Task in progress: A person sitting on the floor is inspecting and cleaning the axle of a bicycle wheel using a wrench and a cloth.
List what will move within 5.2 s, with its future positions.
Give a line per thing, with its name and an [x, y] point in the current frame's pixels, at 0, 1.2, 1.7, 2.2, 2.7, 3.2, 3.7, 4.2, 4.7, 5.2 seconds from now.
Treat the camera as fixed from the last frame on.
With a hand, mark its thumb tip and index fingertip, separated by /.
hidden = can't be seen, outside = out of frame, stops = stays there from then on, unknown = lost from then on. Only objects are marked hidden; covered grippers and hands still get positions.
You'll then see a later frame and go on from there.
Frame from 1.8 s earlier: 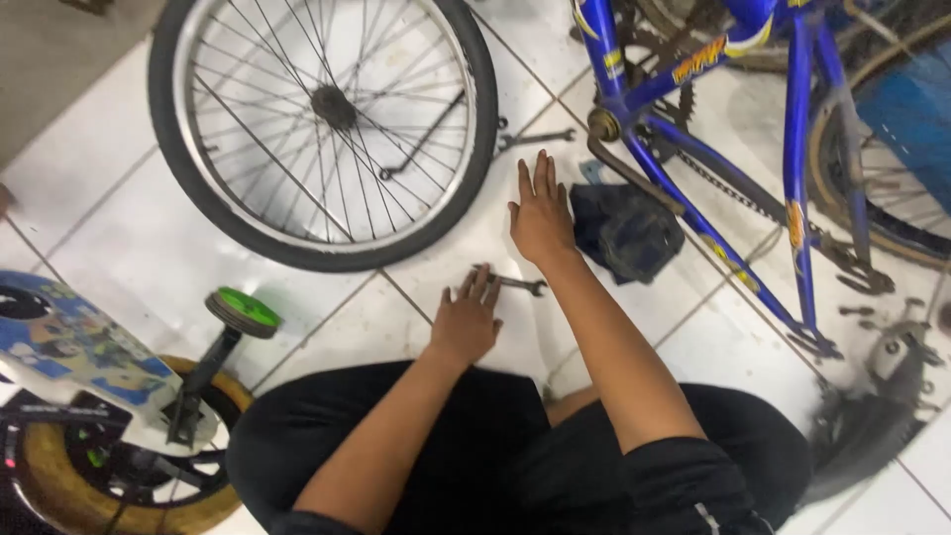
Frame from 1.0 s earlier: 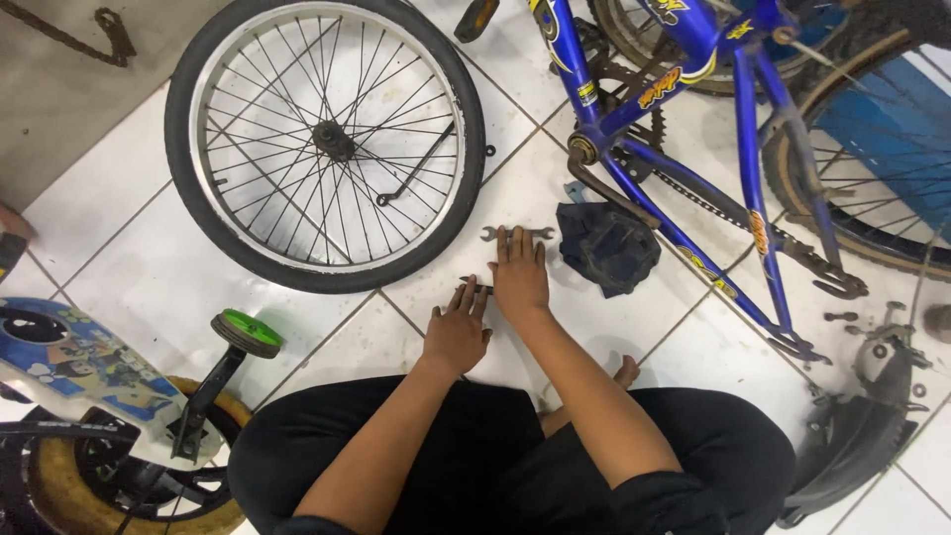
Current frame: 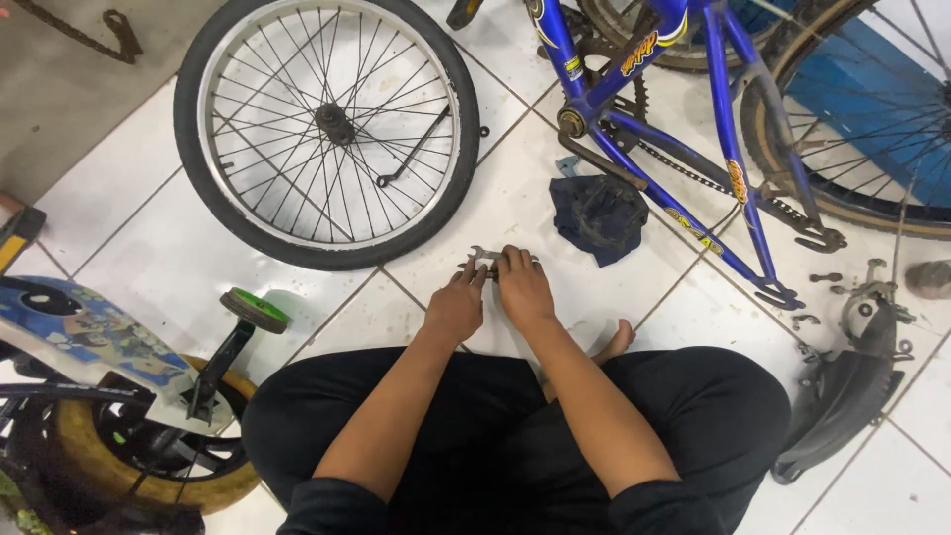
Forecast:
small steel open-end wrench: [484, 272] [486, 264] [515, 297] [532, 328] [529, 310] [541, 277] [516, 252] [503, 251] [485, 261] [497, 269]
dark blue cloth: [597, 218] [597, 218] [597, 218] [597, 218] [597, 218] [597, 218] [597, 218] [597, 218] [573, 220] [575, 260]
left hand: [476, 303]/[481, 267] [488, 261]/[483, 248] [503, 285]/[492, 269] [519, 320]/[504, 300] [498, 334]/[479, 334] [507, 318]/[490, 291] [508, 298]/[506, 298] [492, 291]/[486, 288] [490, 284]/[484, 284] [496, 290]/[492, 285]
right hand: [508, 278]/[501, 268] [494, 271]/[492, 268] [511, 305]/[514, 294] [548, 319]/[533, 362] [565, 293]/[541, 285] [571, 260]/[538, 265] [498, 258]/[496, 259] [492, 248]/[488, 248] [526, 227]/[543, 193] [537, 273]/[537, 246]

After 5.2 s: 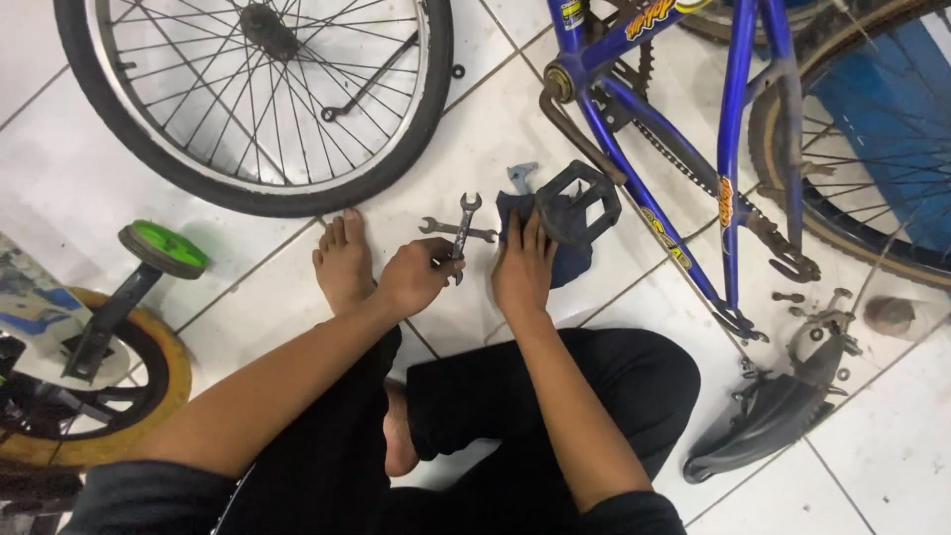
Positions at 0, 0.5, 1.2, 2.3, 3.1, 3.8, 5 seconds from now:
small steel open-end wrench: [462, 238] [484, 225] [486, 214] hidden [474, 256] stops
grey steel open-end wrench: [458, 230] [458, 230] [488, 209] [483, 244] stops
dark blue cloth: [550, 241] [551, 228] [551, 228] [513, 226] [531, 233] [542, 275] [542, 275]
left hand: [456, 263]/[453, 252] [463, 268]/[456, 258] [455, 270]/[450, 266] [453, 271]/[448, 254] [450, 256]/[443, 233] [353, 240]/[353, 188] [414, 336]/[426, 271]
right hand: [505, 243]/[513, 213] [479, 223]/[477, 218] [482, 225]/[495, 208] [486, 244]/[469, 246] [481, 241]/[479, 217] [411, 170]/[426, 145] [474, 345]/[515, 291]

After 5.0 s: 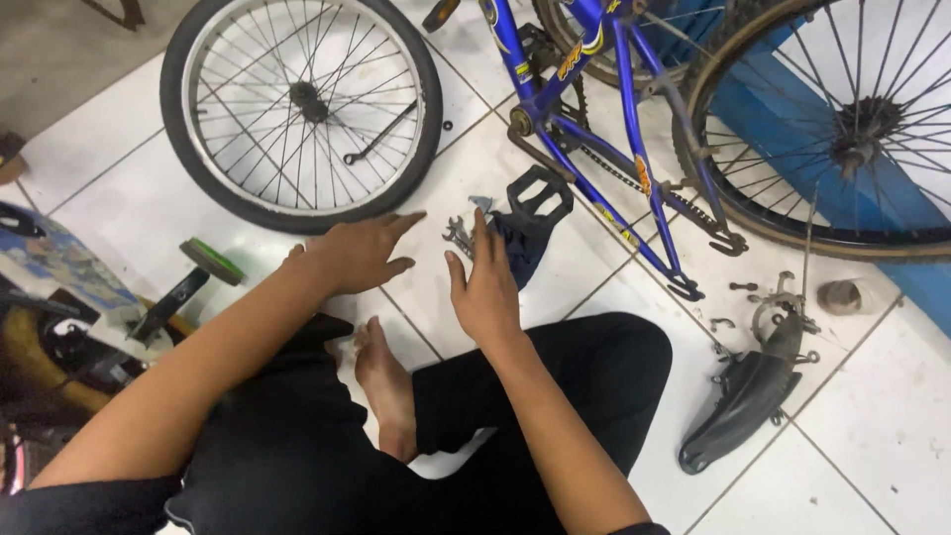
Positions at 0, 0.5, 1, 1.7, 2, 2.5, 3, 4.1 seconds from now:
bicycle wheel with silver rim and black tire: [306, 101] [306, 101] [306, 101] [306, 101] [290, 93] [303, 98] [282, 96] [237, 99]
left hand: [408, 262]/[415, 219] [427, 256]/[432, 199] [434, 208]/[428, 169] [394, 230]/[389, 211] [382, 198]/[377, 190] [362, 198]/[382, 175] [370, 207]/[361, 164] [300, 239]/[292, 189]
right hand: [450, 252]/[478, 212] [449, 237]/[466, 196] [451, 183]/[468, 144] [452, 159]/[436, 129] [441, 160]/[431, 124] [462, 179]/[453, 154] [451, 146]/[453, 148] [399, 117]/[407, 87]

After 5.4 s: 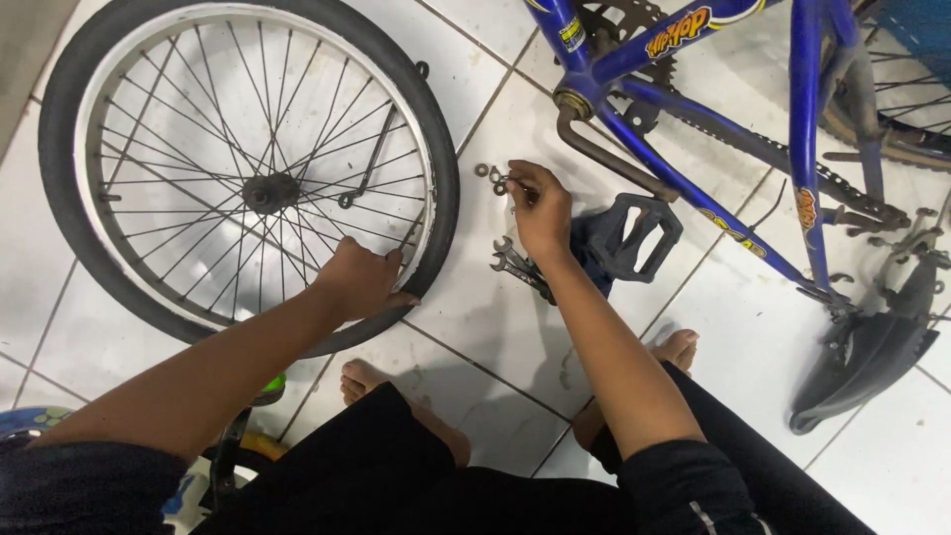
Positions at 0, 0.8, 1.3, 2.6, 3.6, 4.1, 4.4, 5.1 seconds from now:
bicycle wheel with silver rim and black tire: [264, 189] [273, 187] [275, 184] [285, 198] [285, 198] [317, 209] [308, 209] [302, 214]
small axle nut: [508, 181] [503, 179] [505, 167] [350, 219] [387, 207] [365, 204] [315, 208] [297, 218]
left hand: [408, 295]/[391, 253] [416, 297]/[397, 254] [417, 296]/[400, 257] [344, 222]/[350, 226] [285, 244]/[276, 250] [275, 214]/[278, 219] [278, 223]/[279, 227] [276, 215]/[281, 220]
right hand: [511, 184]/[513, 165] [493, 190]/[498, 170] [506, 169]/[505, 165] [358, 217]/[353, 208] [389, 205]/[392, 202] [370, 207]/[377, 202] [316, 208]/[322, 203] [310, 225]/[299, 204]

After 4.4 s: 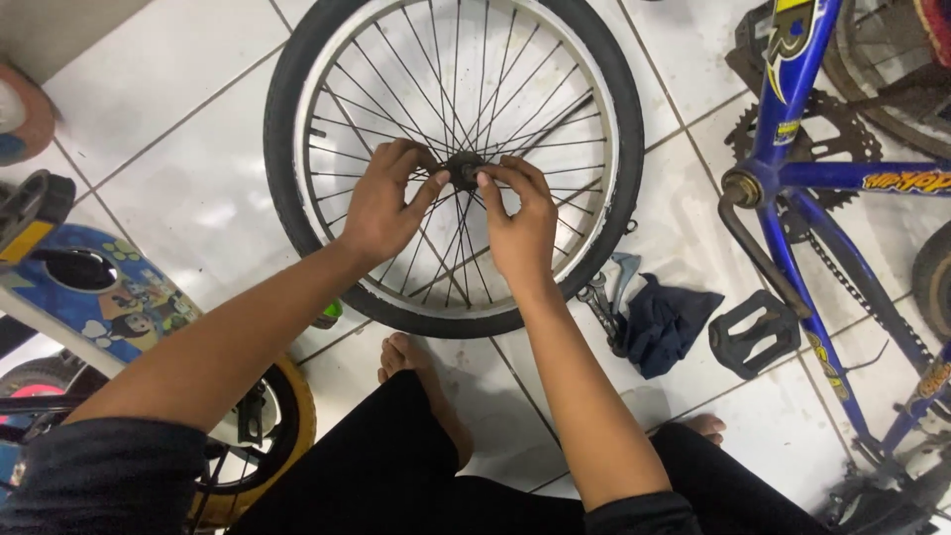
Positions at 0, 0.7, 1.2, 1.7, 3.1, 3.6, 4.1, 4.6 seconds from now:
left hand: [446, 173]/[435, 175] [453, 166]/[441, 169] [443, 158]/[437, 166] [460, 179]/[451, 175] [461, 193]/[473, 176] [464, 192]/[464, 175] [468, 189]/[465, 167] [469, 197]/[456, 177]
right hand: [481, 175]/[482, 172] [467, 187]/[467, 164] [459, 188]/[473, 157] [459, 206]/[467, 177] [470, 203]/[473, 176] stops

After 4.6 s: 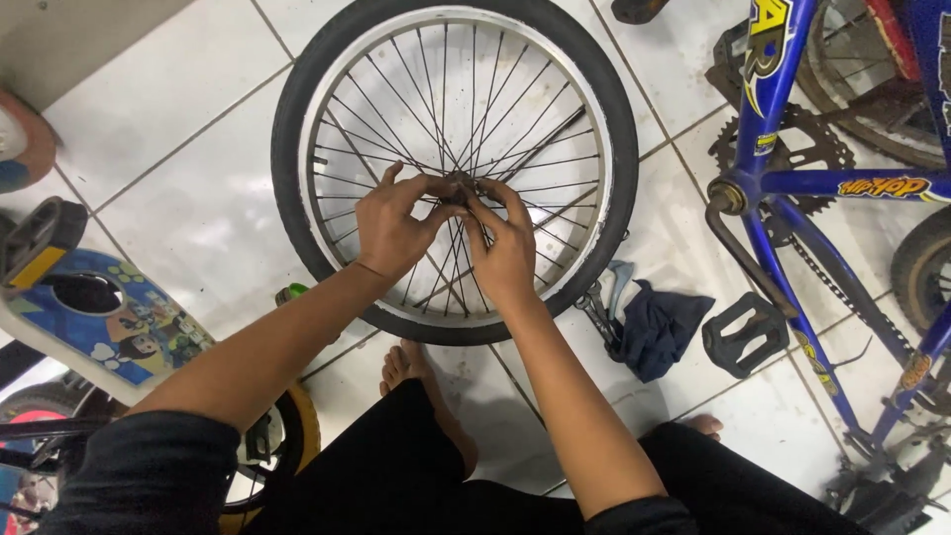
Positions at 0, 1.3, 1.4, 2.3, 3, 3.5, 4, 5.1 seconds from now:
left hand: [462, 209]/[449, 190] [463, 212]/[455, 184] [461, 211]/[460, 185] [461, 211]/[458, 190] [460, 208]/[460, 189] [460, 209]/[460, 189] [468, 214]/[460, 174] [467, 206]/[469, 176]

